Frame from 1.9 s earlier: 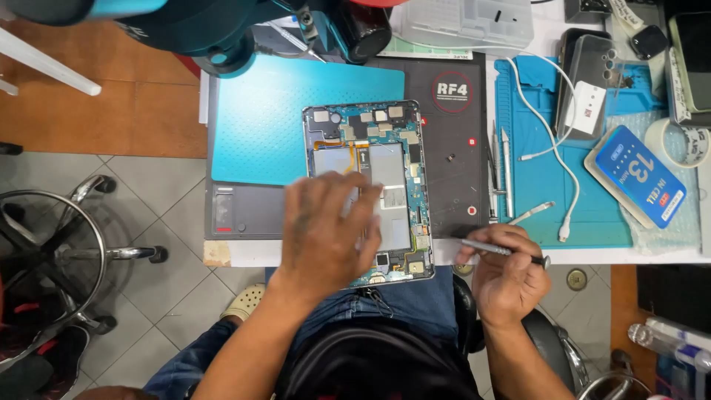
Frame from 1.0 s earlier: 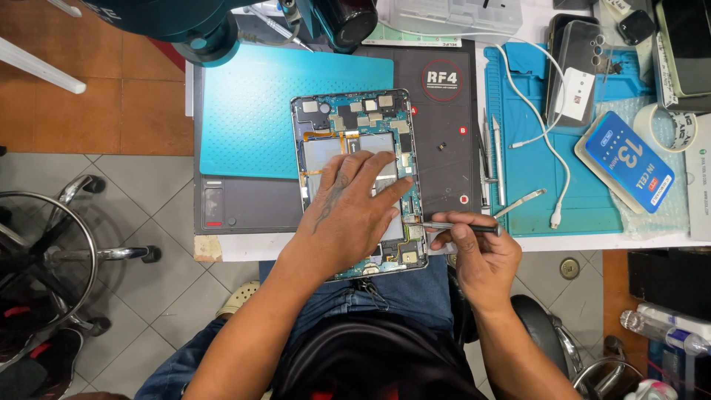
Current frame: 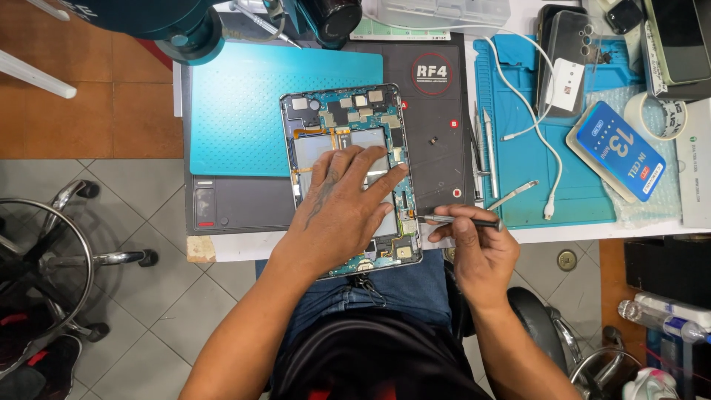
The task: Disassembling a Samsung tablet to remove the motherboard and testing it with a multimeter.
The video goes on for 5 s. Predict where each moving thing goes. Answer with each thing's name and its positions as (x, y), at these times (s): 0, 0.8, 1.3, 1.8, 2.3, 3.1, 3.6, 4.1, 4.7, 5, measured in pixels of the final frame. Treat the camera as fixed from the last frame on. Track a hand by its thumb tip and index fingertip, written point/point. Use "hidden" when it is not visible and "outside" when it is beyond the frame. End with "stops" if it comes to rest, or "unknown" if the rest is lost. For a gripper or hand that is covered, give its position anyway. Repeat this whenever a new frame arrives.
silver and black precision screwdriver: (458, 220) (487, 240) (503, 248) (423, 240) hidden hidden (412, 243) (504, 273) (439, 255) (450, 249)
left hand: (386, 203)/(403, 172) (388, 204)/(401, 178) (388, 204)/(398, 180) (387, 205)/(396, 182) (389, 206)/(396, 182) (388, 206)/(396, 181) (388, 208)/(400, 178) (394, 210)/(395, 199) (385, 222)/(384, 224) (396, 240)/(398, 230)
right hand: (463, 220)/(453, 213) (511, 239)/(491, 233) (507, 246)/(484, 241) (421, 231)/(416, 219) (412, 228)/(409, 212) (411, 230)/(406, 211) (409, 240)/(409, 223) (532, 270)/(477, 246) (416, 235)/(425, 238) (421, 230)/(432, 237)

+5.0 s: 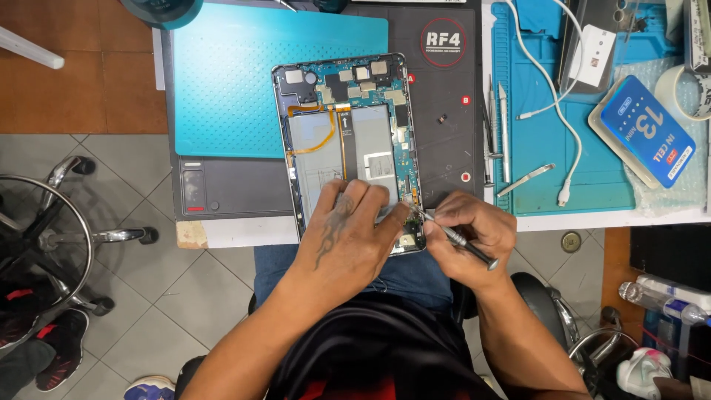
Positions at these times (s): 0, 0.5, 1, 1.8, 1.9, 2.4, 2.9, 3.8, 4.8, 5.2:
silver and black precision screwdriver: (455, 237) (450, 228) (447, 224) stops
left hand: (399, 227)/(401, 216) (397, 226)/(404, 208) (396, 226)/(400, 207) stops
right hand: (425, 216)/(437, 224) (423, 209)/(434, 214) (419, 207)/(432, 212) (417, 206)/(431, 213) (418, 205)/(431, 212) (417, 206)/(430, 213) (418, 205)/(429, 212) (417, 205)/(428, 214) stops

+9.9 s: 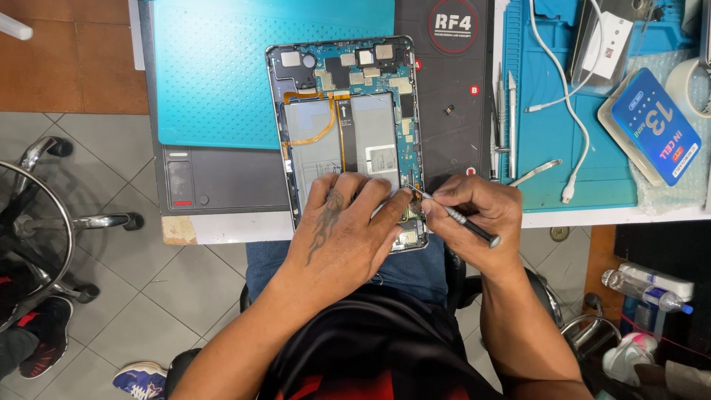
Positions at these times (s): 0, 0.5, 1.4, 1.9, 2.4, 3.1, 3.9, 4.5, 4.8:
silver and black precision screwdriver: (455, 214) (456, 215) (452, 217) (450, 222) (453, 218) (452, 221) (478, 209) (484, 214) (486, 216)
left hand: (400, 228)/(406, 198) (400, 227)/(406, 197) (398, 229)/(407, 202) (401, 229)/(407, 202) (401, 229)/(407, 199) (401, 229)/(406, 201) (402, 228)/(408, 190) (407, 199)/(399, 143) (411, 183)/(397, 115)
right hand: (421, 202)/(434, 206) (422, 201)/(435, 207) (419, 204)/(433, 216) (418, 204)/(428, 219) (420, 202)/(434, 210) (421, 203)/(432, 214) (449, 195)/(465, 198) (458, 199)/(473, 204) (461, 202)/(478, 207)

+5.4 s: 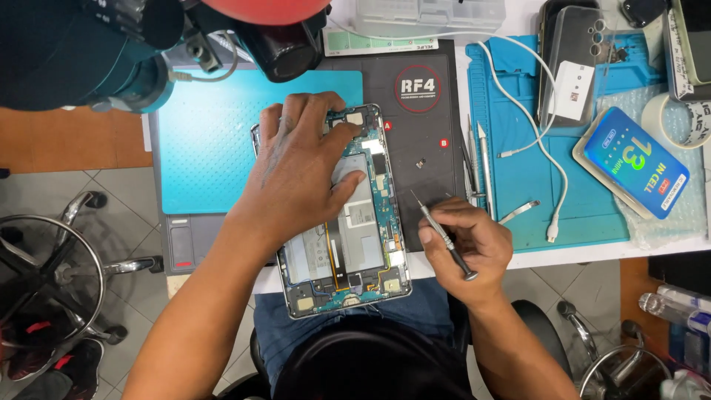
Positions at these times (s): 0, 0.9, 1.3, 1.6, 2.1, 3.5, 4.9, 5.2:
opened Samsung tablet: (332, 211) (341, 203) (344, 203) (343, 203) (334, 208) (330, 214) stops
silver and black precision screwdriver: (441, 233) (447, 236) (448, 238) (447, 237) (441, 237) (394, 170) (386, 174) (419, 181)
left hand: (361, 177)/(353, 133) (365, 152)/(354, 137) (364, 150)/(358, 139) (360, 143)/(361, 139) (331, 145)/(347, 135) (328, 148)/(345, 130) (341, 168)/(329, 178) (328, 173)/(323, 175)
right hand: (425, 230)/(436, 220) (428, 230)/(435, 220) (430, 231)/(437, 220) (430, 234)/(433, 222) (425, 231)/(432, 221) (370, 169)/(369, 165) (360, 175)/(361, 167) (402, 181)/(406, 172)

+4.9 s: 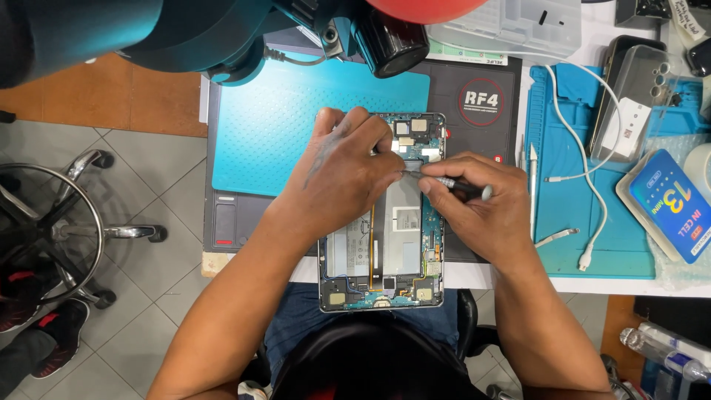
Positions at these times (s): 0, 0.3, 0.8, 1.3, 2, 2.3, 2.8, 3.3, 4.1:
silver and black precision screwdriver: (449, 182) (478, 194) (458, 157) (446, 147) (449, 141) (445, 140) (445, 143) (446, 144) (525, 135)
left hand: (397, 169)/(385, 177) (387, 172)/(382, 174) (346, 131)/(360, 117) (351, 154)/(356, 140) (336, 161)/(349, 109) (340, 161)/(353, 116) (343, 156)/(354, 120) (346, 156)/(351, 125) (366, 159)/(379, 134)
right hand: (421, 180)/(423, 172) (460, 191)/(465, 183) (428, 168)/(432, 155) (419, 155)/(422, 148) (425, 158)/(428, 145) (424, 155)/(427, 146) (420, 155)/(424, 152) (419, 156)/(422, 147) (493, 136)/(505, 134)

